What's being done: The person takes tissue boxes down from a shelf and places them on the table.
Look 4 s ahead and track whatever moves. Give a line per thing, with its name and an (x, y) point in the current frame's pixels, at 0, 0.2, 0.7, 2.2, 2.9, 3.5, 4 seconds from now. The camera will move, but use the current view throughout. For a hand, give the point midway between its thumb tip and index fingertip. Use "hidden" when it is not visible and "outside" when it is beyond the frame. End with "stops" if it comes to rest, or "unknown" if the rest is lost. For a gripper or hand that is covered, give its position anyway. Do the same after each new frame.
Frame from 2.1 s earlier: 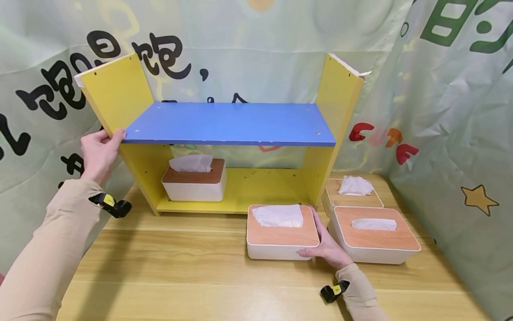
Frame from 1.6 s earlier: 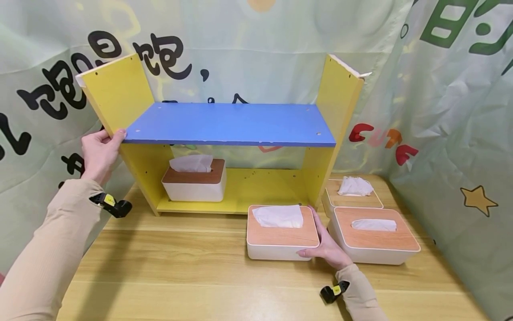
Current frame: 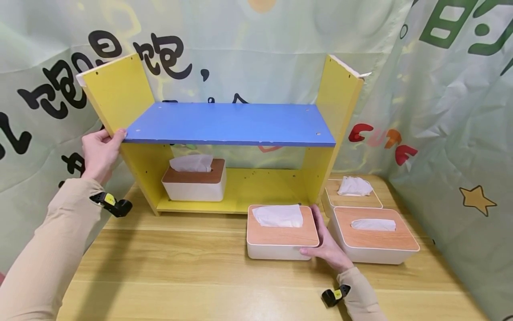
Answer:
right hand: (312, 227) (313, 226) (316, 218) (308, 206) (279, 199) (258, 191) (246, 183)

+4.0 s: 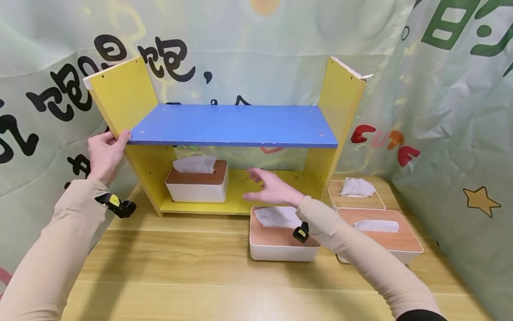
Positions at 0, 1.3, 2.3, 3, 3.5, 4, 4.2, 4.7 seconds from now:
right hand: (249, 184) (225, 174) stops

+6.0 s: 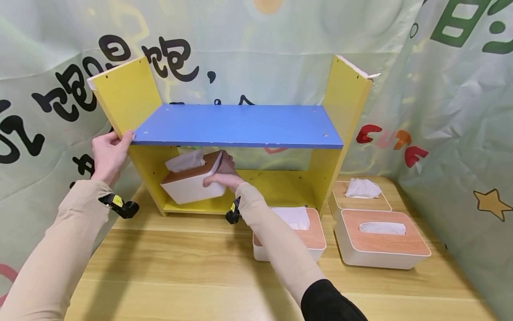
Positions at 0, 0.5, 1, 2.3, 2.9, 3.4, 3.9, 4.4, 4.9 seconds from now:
white tissue box with wooden lid: (193, 177) (191, 176) (189, 178) (186, 208) (186, 226) (188, 232) (190, 235) (193, 235) (194, 233)
right hand: (215, 167) (215, 166) (214, 167) (218, 200) (216, 220) (218, 227) (220, 231) stops

